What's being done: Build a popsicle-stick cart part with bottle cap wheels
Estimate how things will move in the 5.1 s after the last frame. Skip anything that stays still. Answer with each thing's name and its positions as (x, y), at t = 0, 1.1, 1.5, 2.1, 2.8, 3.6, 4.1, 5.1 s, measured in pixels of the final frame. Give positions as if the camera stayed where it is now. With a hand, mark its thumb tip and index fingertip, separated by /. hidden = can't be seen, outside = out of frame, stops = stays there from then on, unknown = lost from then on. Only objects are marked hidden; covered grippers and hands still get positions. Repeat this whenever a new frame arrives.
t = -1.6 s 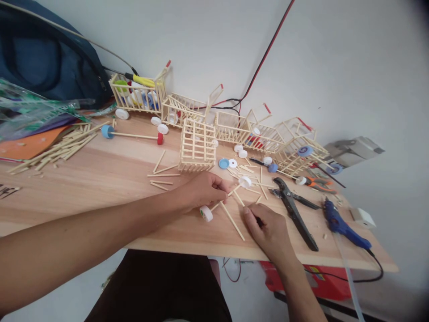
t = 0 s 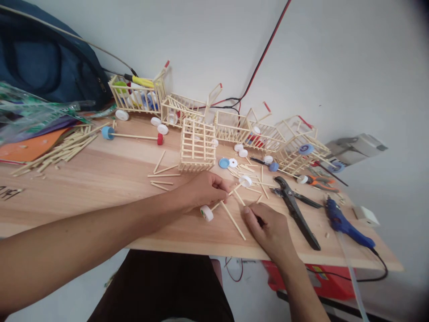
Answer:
stick axle with white bottle cap wheels and side stick: (226, 198) (222, 179) (224, 181) stops
thin wooden stick: (245, 206) (248, 183) stops
left hand: (229, 199)/(229, 198) (230, 177)/(230, 174) (233, 179)/(231, 176) (234, 179)/(232, 178) stops
right hand: (245, 211)/(254, 226) (250, 186)/(257, 202) (252, 186)/(253, 200) (249, 187)/(255, 204) stops

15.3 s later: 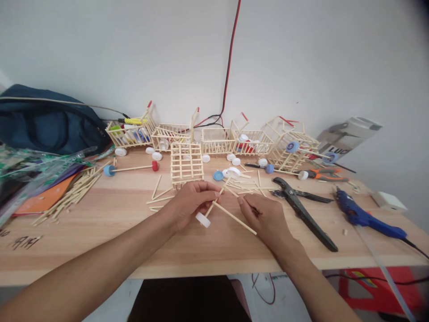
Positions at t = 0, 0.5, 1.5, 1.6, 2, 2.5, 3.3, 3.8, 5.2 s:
right hand: (241, 200)/(253, 218) (241, 200)/(254, 217) (240, 201)/(243, 210) (240, 202)/(241, 208) (239, 202)/(239, 195) (241, 200)/(250, 218) stops

